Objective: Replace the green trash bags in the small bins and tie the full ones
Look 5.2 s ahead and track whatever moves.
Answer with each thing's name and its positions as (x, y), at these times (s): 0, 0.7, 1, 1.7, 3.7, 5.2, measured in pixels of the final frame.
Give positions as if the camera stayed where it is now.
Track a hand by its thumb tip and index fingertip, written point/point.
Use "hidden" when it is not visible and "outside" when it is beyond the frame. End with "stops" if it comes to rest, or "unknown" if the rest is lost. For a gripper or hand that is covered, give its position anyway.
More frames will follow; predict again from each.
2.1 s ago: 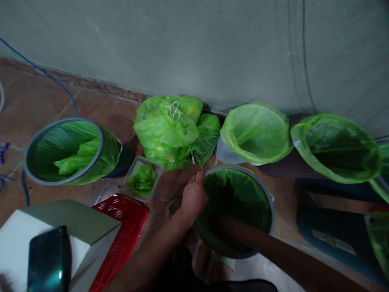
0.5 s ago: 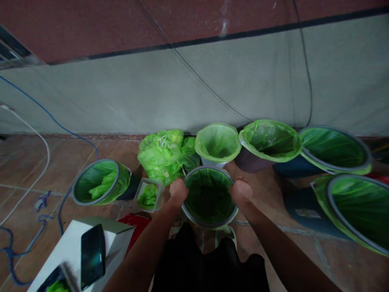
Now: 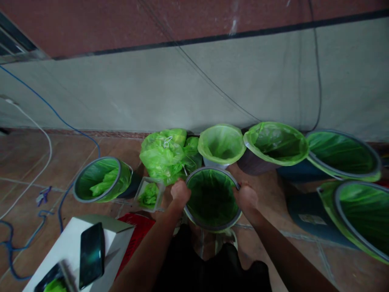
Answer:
right hand: (235, 187)/(239, 185) (233, 186)/(238, 184) (236, 194)/(239, 192) (240, 203)/(242, 202) (239, 176)/(236, 179) (242, 191)/(242, 188)

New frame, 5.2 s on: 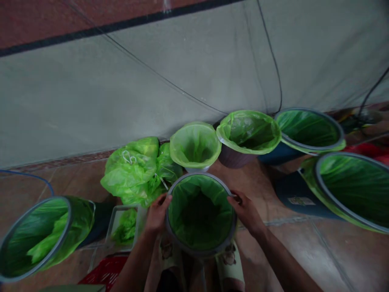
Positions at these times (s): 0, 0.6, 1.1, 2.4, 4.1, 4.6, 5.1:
gray-rimmed bin with empty green liner: (201, 214) (202, 213) (210, 213) (212, 213) (209, 205) stops
left hand: (173, 198)/(173, 195) (171, 205)/(172, 200) (176, 209)/(181, 205) (176, 203)/(176, 198) (181, 220)/(176, 212) (183, 216)/(170, 203) (175, 204)/(169, 192)
right hand: (228, 198)/(228, 192) (231, 201)/(229, 200) (245, 194)/(241, 194) (226, 182)/(227, 180) (241, 207)/(240, 200) (239, 206)/(240, 196) (234, 223)/(239, 212)

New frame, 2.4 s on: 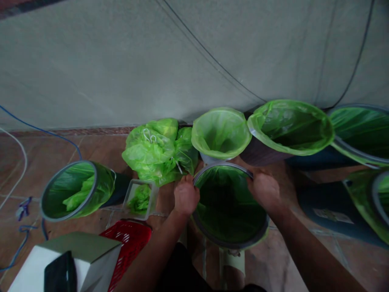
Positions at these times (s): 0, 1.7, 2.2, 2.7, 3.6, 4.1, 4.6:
gray-rimmed bin with empty green liner: (230, 205) (227, 197) (225, 196) (224, 197) (221, 197) stops
left hand: (193, 188)/(193, 182) (196, 204)/(191, 195) (199, 201)/(186, 186) (191, 188)/(187, 175) (249, 176)/(249, 181) (246, 180)/(248, 182) (240, 178)/(244, 183)
right hand: (250, 177)/(250, 175) (264, 206)/(262, 199) (261, 205)/(263, 195) (253, 220)/(259, 211) (256, 174)/(250, 176) (254, 176)/(253, 174) (249, 179)/(247, 180)

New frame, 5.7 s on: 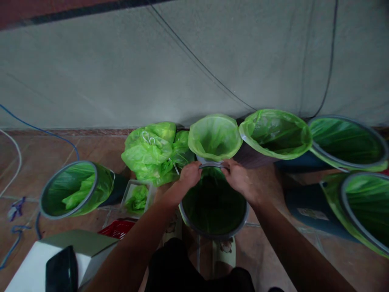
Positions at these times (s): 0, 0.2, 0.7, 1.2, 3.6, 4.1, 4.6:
gray-rimmed bin with empty green liner: (214, 201) (215, 201) (215, 200) (216, 200) (242, 202) (316, 203) (319, 207)
left hand: (201, 170)/(201, 166) (204, 170)/(201, 167) (204, 171)/(203, 167) (207, 168)/(206, 165) (206, 195)/(205, 192) (253, 189)/(247, 179) (266, 202)/(260, 193)
right hand: (224, 169)/(223, 162) (221, 169)/(217, 166) (222, 170)/(219, 166) (219, 168)/(220, 165) (269, 212)/(266, 208) (334, 229)/(322, 226) (348, 230)/(335, 225)

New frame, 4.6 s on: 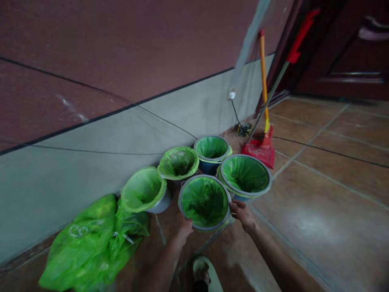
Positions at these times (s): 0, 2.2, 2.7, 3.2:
gray-rimmed bin with empty green liner: (205, 203) (170, 215) hidden hidden
left hand: (194, 217)/(191, 213) outside outside outside
right hand: (230, 203)/(230, 202) (131, 271)/(137, 260) outside outside

